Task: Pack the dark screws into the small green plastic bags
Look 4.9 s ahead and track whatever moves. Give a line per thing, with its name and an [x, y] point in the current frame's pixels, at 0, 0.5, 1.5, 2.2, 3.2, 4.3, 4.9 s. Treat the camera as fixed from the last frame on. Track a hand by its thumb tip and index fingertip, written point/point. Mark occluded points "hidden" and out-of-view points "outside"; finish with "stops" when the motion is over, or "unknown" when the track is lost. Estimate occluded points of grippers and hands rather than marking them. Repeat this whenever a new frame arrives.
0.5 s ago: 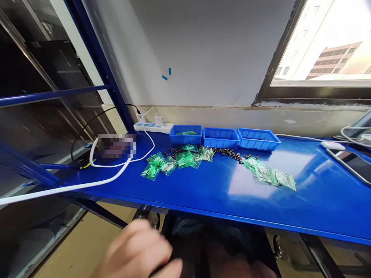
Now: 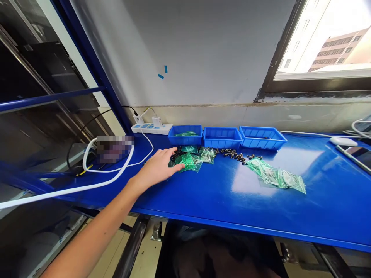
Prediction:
small green plastic bag: [170, 161] [174, 153] [209, 154] [210, 153] [212, 151] [210, 154] [210, 155]
left hand: [180, 164]/[175, 150] [175, 154]/[176, 146] [205, 155]/[209, 157] [208, 153]/[210, 151] [209, 148]/[206, 154] [201, 157]/[206, 158] [205, 153]/[207, 153]

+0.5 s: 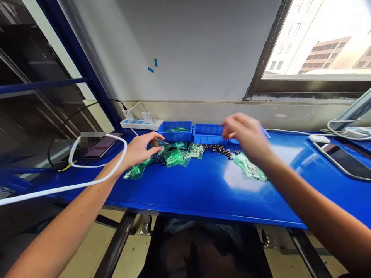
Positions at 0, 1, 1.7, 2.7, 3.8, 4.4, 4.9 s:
small green plastic bag: [162, 147] [196, 148] stops
left hand: [163, 147]/[164, 140] [193, 149]/[197, 151] [195, 147]/[198, 145] [196, 142]/[193, 148] [190, 151]/[194, 152] [192, 147]/[195, 147] [189, 148]/[194, 150]
right hand: [212, 126]/[209, 134] [202, 150]/[203, 152] [202, 147]/[199, 153] [208, 150]/[204, 153] [202, 152]/[198, 154] [202, 154]/[198, 157] [202, 147]/[205, 153]

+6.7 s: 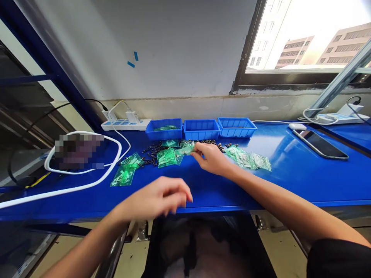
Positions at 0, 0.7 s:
right hand: [192, 153]/[195, 156] [195, 149]/[189, 145]

